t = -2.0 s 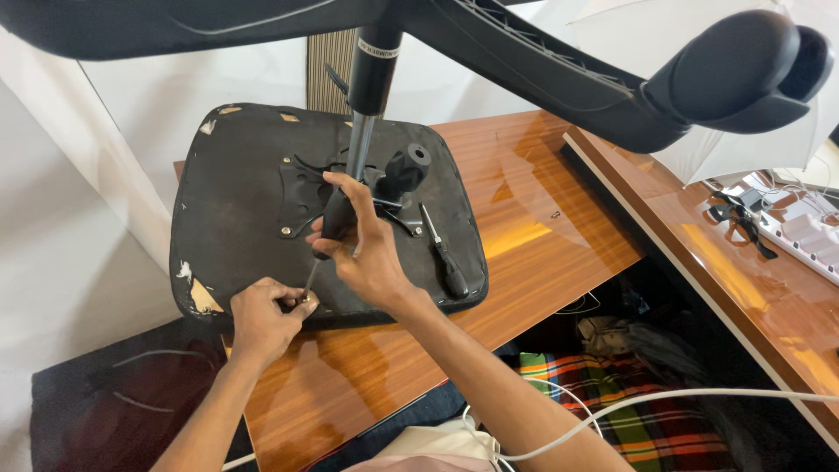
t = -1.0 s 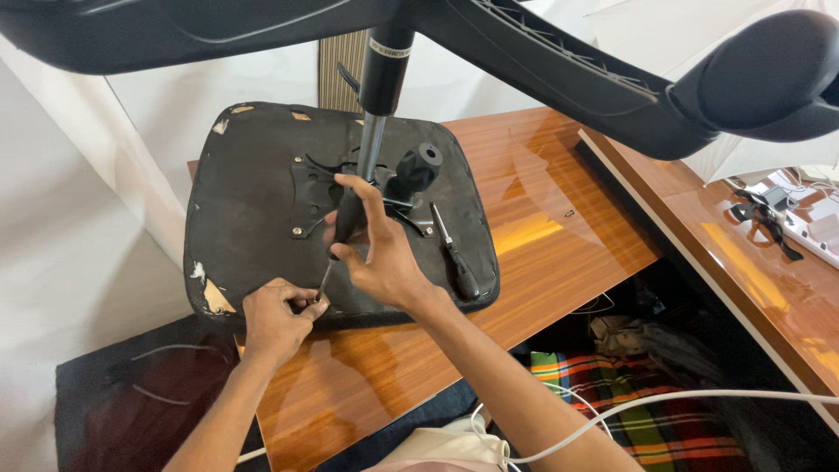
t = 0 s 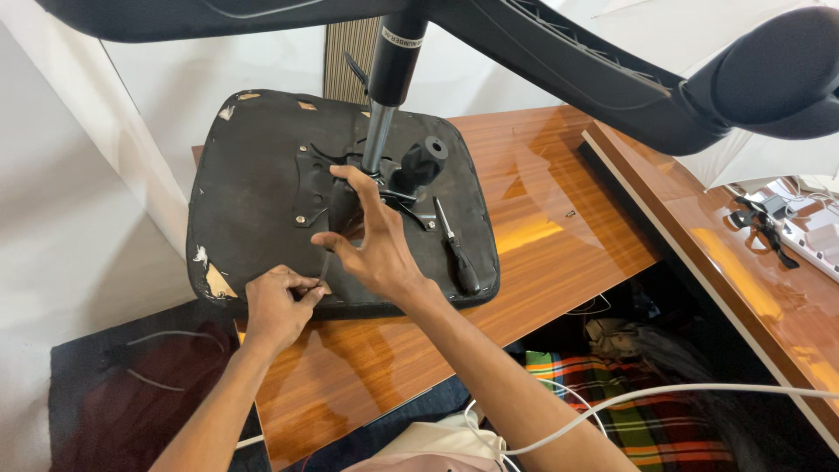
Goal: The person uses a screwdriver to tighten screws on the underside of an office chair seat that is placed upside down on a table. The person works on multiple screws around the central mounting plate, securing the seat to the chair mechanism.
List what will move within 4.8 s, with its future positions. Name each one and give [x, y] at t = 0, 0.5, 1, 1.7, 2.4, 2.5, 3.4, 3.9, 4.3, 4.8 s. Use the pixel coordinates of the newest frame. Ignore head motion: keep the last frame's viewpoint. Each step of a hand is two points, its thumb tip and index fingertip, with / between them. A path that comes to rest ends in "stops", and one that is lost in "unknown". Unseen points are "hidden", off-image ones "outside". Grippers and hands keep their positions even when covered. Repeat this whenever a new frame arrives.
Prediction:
black-handled screwdriver: [338, 220] [335, 228] [334, 230] [336, 221] [323, 230] stops
right hand: [319, 238]/[338, 166] [313, 250]/[339, 176] [328, 243]/[329, 181] [315, 246]/[338, 170] [318, 251]/[307, 183] [316, 245]/[309, 176] [321, 255]/[314, 187] [312, 256]/[310, 188] [315, 253]/[317, 183] [308, 255]/[318, 184]

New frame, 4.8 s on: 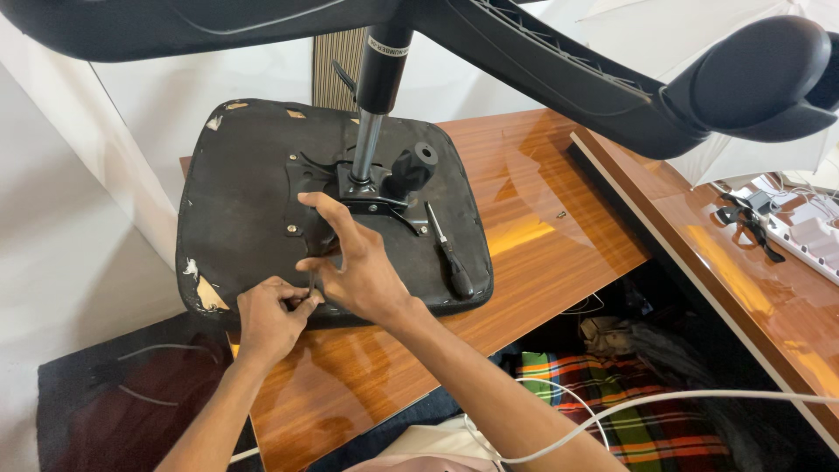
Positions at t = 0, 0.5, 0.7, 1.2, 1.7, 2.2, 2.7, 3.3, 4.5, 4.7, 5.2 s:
right hand: [301, 265]/[308, 194] [303, 260]/[319, 187] [312, 259]/[311, 185] [301, 268]/[305, 198] [318, 258]/[315, 195] [328, 262]/[313, 202] [313, 270]/[309, 215] [315, 267]/[311, 212] [305, 251]/[319, 181] [318, 257]/[312, 193] [327, 256]/[318, 191]

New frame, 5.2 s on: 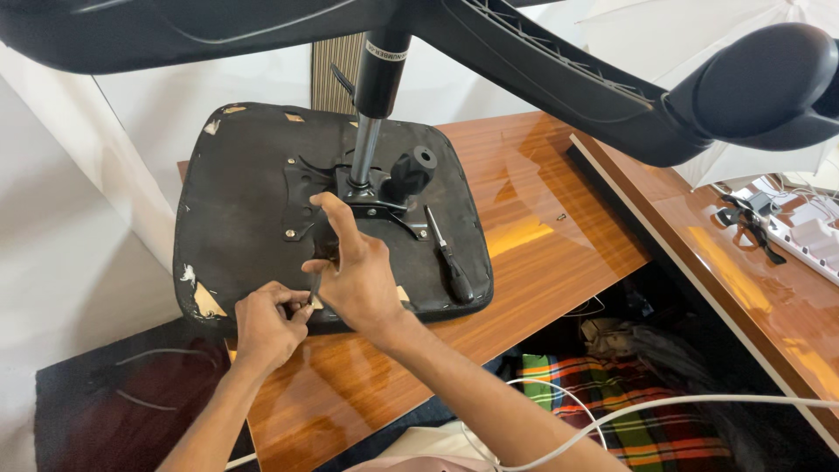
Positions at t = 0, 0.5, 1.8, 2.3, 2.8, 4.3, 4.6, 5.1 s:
black-handled screwdriver: [324, 243] [324, 245] [318, 256] [376, 228] [481, 203] [500, 348] [476, 363] [505, 336]
left hand: [309, 310]/[309, 293] [308, 311]/[308, 296] [313, 307]/[307, 301] [315, 306]/[310, 299] [327, 335]/[313, 311] [223, 298]/[180, 295] [192, 275]/[168, 275] [282, 308]/[224, 267]
right hand: [326, 260]/[317, 196] [325, 259]/[312, 201] [316, 272]/[306, 212] [357, 231]/[397, 174] [458, 204]/[509, 170] [456, 305]/[482, 319] [437, 333]/[461, 349] [462, 292]/[478, 310]

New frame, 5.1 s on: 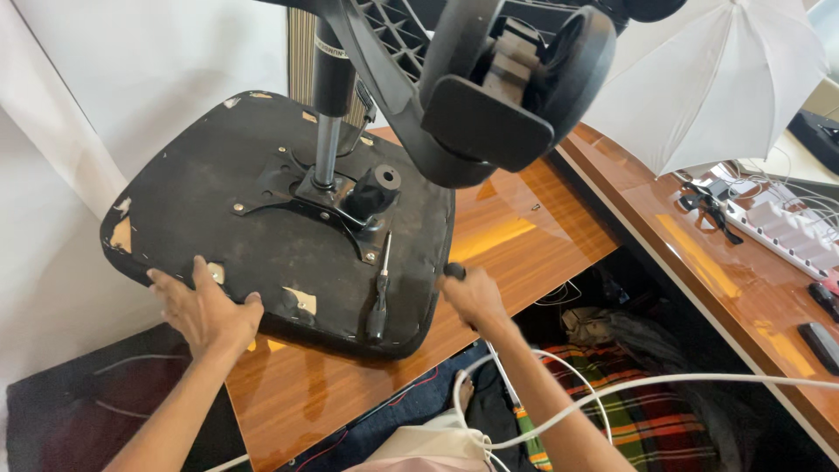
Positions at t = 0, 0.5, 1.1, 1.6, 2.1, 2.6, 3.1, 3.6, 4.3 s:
black-handled screwdriver: [477, 321] [493, 190] [554, 193] [543, 192] [537, 198] [348, 217] [340, 247] [323, 245] [314, 251]
black office chair: [315, 195] [322, 193] [311, 185] stops
small metal screw: [304, 304] [304, 304] [304, 304] [304, 304] [304, 304] [304, 304] [304, 304] [279, 268] [270, 268]
left hand: [256, 299]/[197, 258] [258, 299]/[217, 267] [257, 298]/[218, 266] [255, 297]/[219, 266] [256, 298]/[221, 268] [299, 313]/[296, 294] [305, 309]/[300, 296] [307, 308]/[304, 303] [307, 310]/[304, 306]
right hand: [434, 279]/[452, 297] [393, 156]/[481, 102] [523, 132]/[555, 139] [545, 131]/[552, 153] [566, 163]/[545, 161] [338, 201]/[342, 191] [339, 224]/[349, 216] [301, 236]/[338, 239] [305, 256]/[318, 239]

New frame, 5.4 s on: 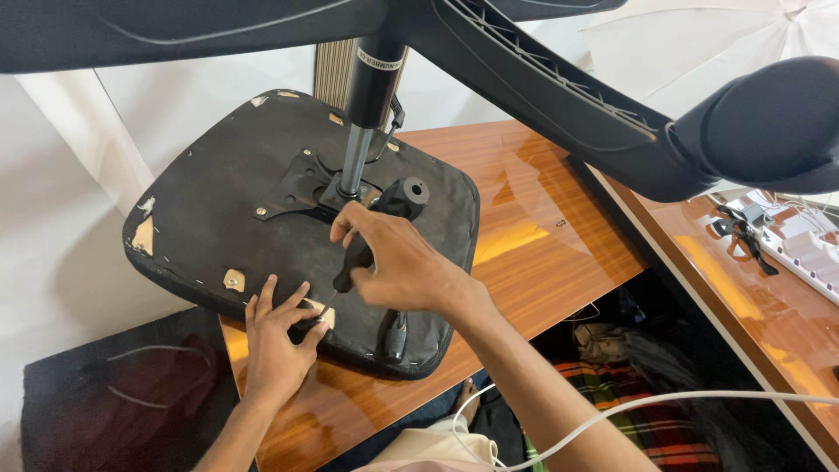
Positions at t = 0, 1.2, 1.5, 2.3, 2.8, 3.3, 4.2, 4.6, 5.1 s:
right hand: [362, 271]/[341, 236] [376, 254]/[355, 217] [360, 251]/[354, 221] [361, 257]/[350, 225] [353, 256]/[344, 230] [365, 252]/[347, 223] [361, 248]/[351, 226] [369, 242]/[349, 228] [375, 241]/[361, 228]

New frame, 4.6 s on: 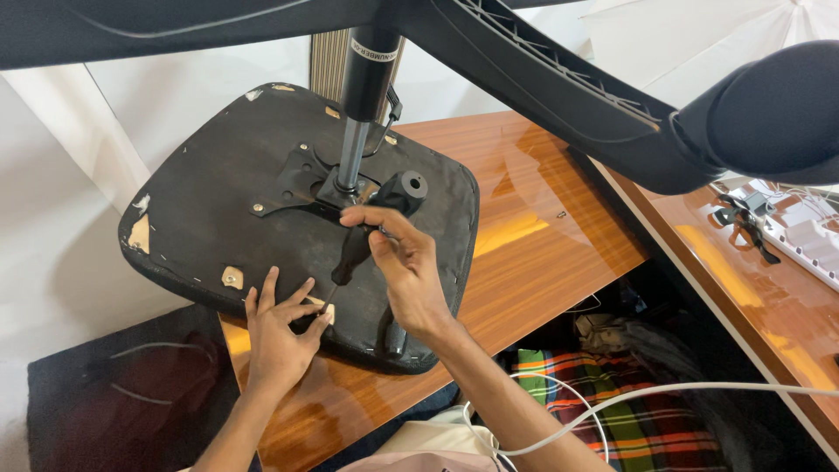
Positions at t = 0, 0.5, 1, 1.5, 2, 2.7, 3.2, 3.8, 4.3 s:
right hand: [367, 237]/[346, 223] [372, 236]/[358, 223] [362, 233]/[351, 218] [350, 247]/[342, 216] [346, 243]/[341, 216] [367, 246]/[343, 211] [354, 249]/[333, 225] [357, 232]/[337, 222] [366, 235]/[351, 219]

